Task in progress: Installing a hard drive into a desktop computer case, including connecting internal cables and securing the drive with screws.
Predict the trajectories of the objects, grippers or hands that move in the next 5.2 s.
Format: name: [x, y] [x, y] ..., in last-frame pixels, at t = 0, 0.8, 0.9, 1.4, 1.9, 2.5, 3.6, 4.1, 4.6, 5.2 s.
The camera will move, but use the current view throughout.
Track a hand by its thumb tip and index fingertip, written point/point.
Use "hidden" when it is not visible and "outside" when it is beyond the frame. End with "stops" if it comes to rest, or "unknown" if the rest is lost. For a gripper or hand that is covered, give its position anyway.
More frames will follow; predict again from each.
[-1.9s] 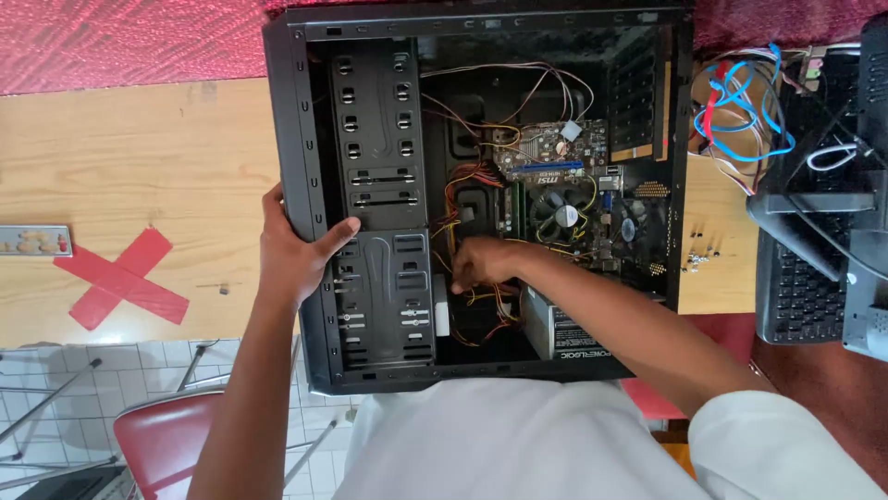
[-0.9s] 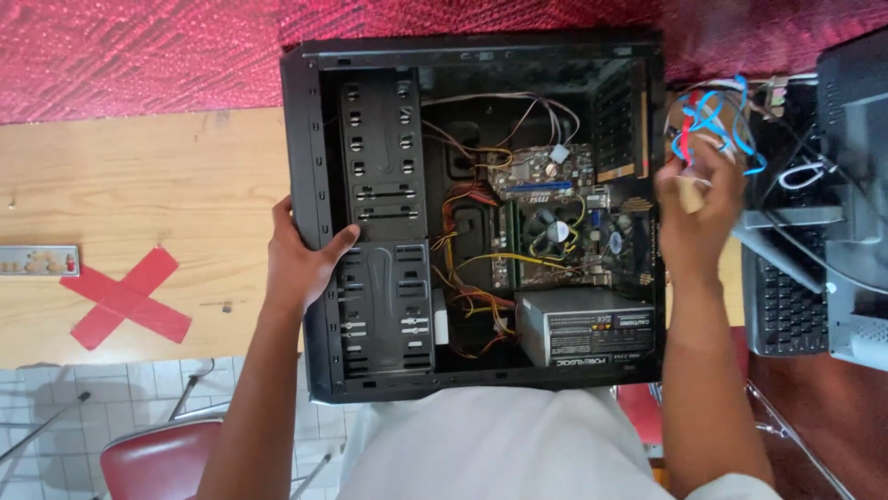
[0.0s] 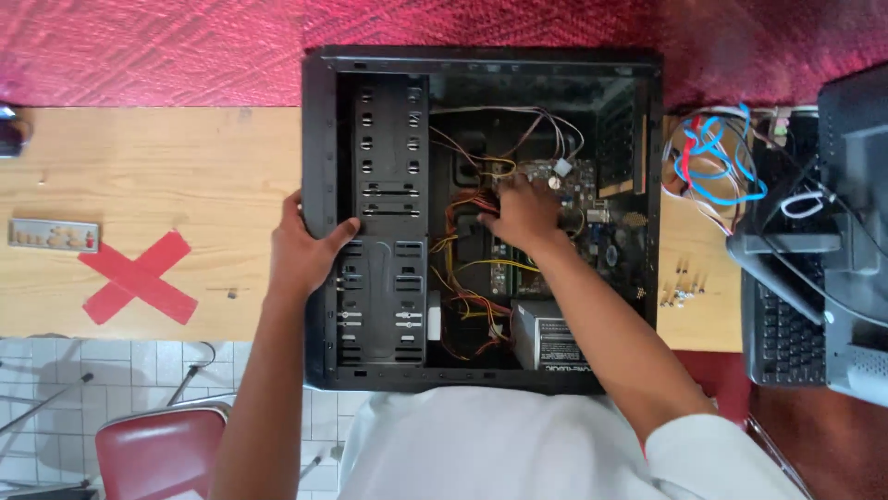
multicolored main power cable with connector: [479, 204] [500, 228] [505, 225] [505, 223] [499, 226] [497, 231] [494, 234] [487, 236] [500, 225] [495, 227]
yellow and black drive power cable: [495, 167] [521, 218] [521, 216] [473, 175] stops
left hand: [358, 224]/[310, 196] [479, 250]/[497, 211] [482, 239]/[499, 198] [509, 249]/[511, 185] [497, 249]/[501, 199] [499, 234]/[500, 214] [502, 259]/[494, 212] [487, 262]/[481, 219] [497, 246]/[501, 212] [493, 242]/[501, 211]
right hand: [484, 216]/[501, 191] [508, 240]/[511, 204] [511, 241]/[514, 202] [521, 233]/[517, 194] [517, 241]/[515, 211] [517, 245]/[512, 218] [512, 247]/[508, 207] [654, 184]/[653, 167] [651, 181]/[664, 158] [641, 181]/[655, 167]

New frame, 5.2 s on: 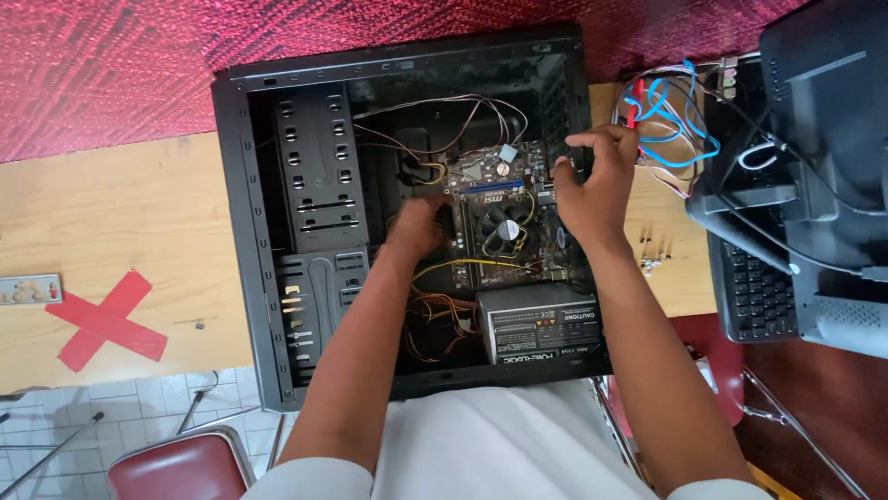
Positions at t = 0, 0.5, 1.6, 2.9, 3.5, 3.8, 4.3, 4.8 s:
left hand: [443, 237]/[448, 205] [446, 245]/[448, 209] [449, 242]/[447, 204] [452, 225]/[450, 218] [450, 229]/[446, 224] [447, 226]/[441, 220] [444, 229]/[441, 219] [442, 207]/[441, 208]
right hand: [563, 161]/[572, 145] [567, 161]/[572, 153] [567, 161]/[573, 154] [564, 159]/[567, 151] [560, 159]/[565, 153] [560, 157]/[565, 150] [557, 160]/[564, 151] [455, 293]/[466, 294]

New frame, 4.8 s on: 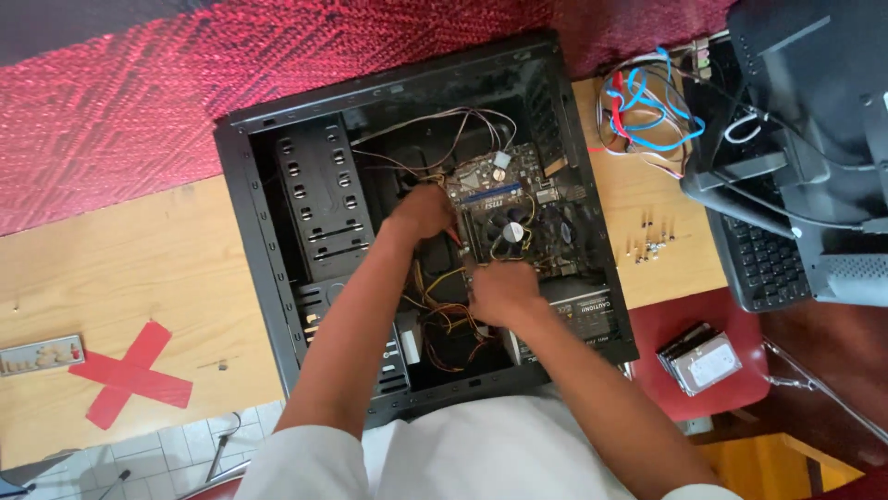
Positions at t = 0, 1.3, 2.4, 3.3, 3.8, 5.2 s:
multicolored main power cable with connector: [457, 236] [460, 239] hidden [462, 245] [459, 244] [431, 234]
left hand: [447, 218]/[446, 219] [452, 209]/[448, 213] [451, 225]/[468, 201] [459, 207]/[455, 207] [459, 201]/[457, 198] [290, 278]/[234, 245]
right hand: [473, 298]/[483, 298] [469, 288]/[478, 289] [460, 243]/[465, 253] [466, 290]/[479, 300] [466, 297]/[461, 255] [512, 321]/[574, 244]

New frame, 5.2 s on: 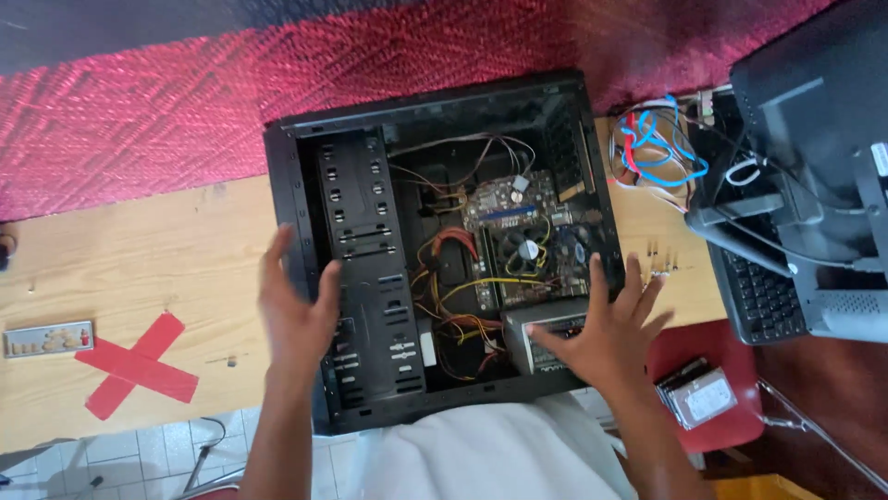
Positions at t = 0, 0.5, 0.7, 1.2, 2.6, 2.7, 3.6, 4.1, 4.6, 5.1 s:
yellow and black drive power cable: [448, 201] [448, 201] [448, 201] [448, 201] [476, 164] [493, 164] [502, 189] [507, 199] stops
left hand: [333, 267]/[286, 231] [363, 295]/[298, 267] [359, 291]/[298, 261] [368, 298]/[303, 260] [362, 294]/[304, 264] [361, 293]/[306, 263] [354, 295]/[309, 267] stops
right hand: [533, 328]/[596, 259] [524, 353]/[591, 274] [525, 353]/[592, 276] [474, 281]/[466, 249] [483, 250]/[482, 237] [496, 248]/[499, 219] [504, 249]/[502, 230] [504, 260]/[499, 239] [647, 199]/[660, 180] [603, 261]/[606, 244]

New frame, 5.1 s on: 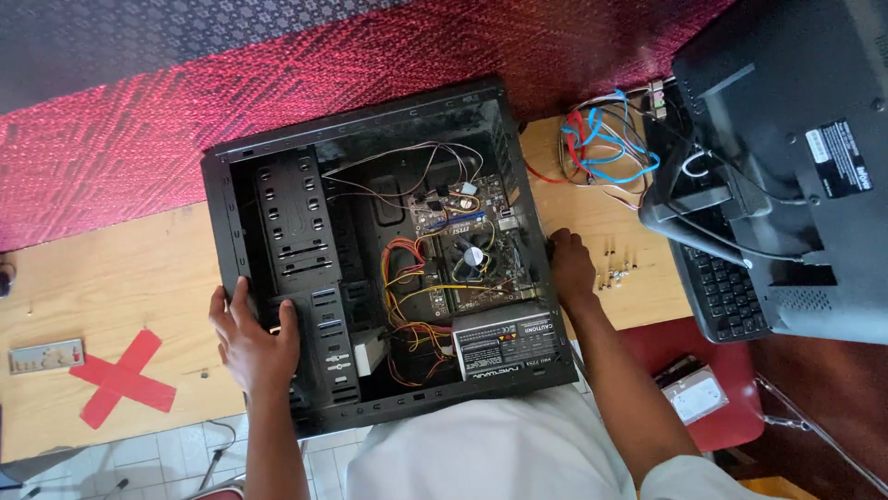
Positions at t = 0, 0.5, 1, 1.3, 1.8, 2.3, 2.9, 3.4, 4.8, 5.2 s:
open black computer case: [388, 260] [387, 260] [393, 263] [387, 269] [384, 271] [391, 271] [386, 273] [386, 277] [397, 271] [399, 276]
dark-handled screwdriver: hidden [560, 246] [594, 264] [593, 244] [560, 237] [562, 242] [567, 241] [560, 236] hidden [557, 210]
left hand: [289, 308]/[243, 283] [287, 311]/[236, 286] [266, 311]/[223, 298] [267, 316]/[219, 302] [274, 383]/[256, 349] [284, 380]/[282, 358] [279, 385]/[238, 347] [277, 308]/[244, 299] [280, 310]/[240, 298] [270, 312]/[240, 300]
right hand: [551, 259]/[554, 242] [549, 245]/[553, 234] [568, 284]/[575, 274] [569, 256]/[576, 251] [528, 266]/[553, 256] [527, 264]/[552, 258] [529, 264]/[553, 256] [527, 265]/[552, 252] [528, 222]/[535, 210] [555, 213]/[554, 196]

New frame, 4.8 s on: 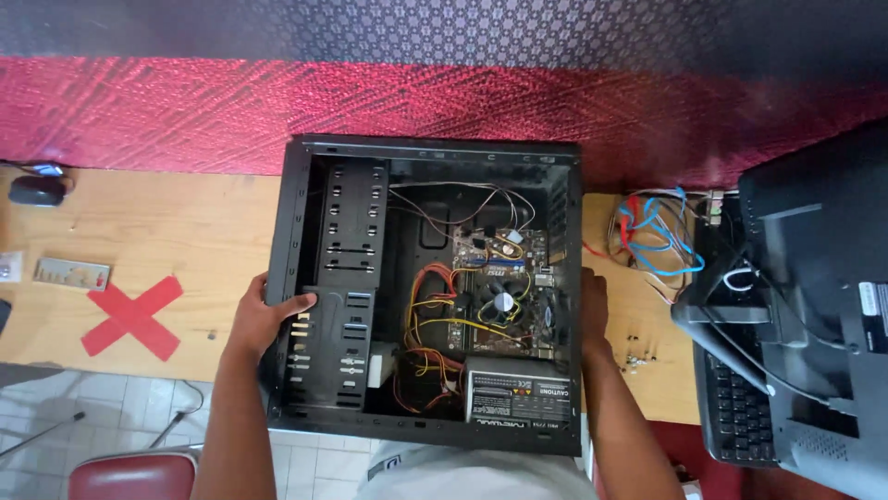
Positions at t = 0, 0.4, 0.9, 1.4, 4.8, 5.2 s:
open black computer case: [427, 294] [415, 305] [411, 293] [425, 289] [204, 401] [204, 401]
dark-handled screwdriver: hidden [591, 282] hidden hidden [586, 387] [504, 377]
hard drive: hidden hidden hidden hidden [546, 366] [470, 373]
right hand: [561, 285]/[570, 276] [589, 284]/[592, 268] [577, 300]/[588, 280] [609, 305]/[604, 299] [522, 466]/[509, 372] [479, 441]/[462, 377]

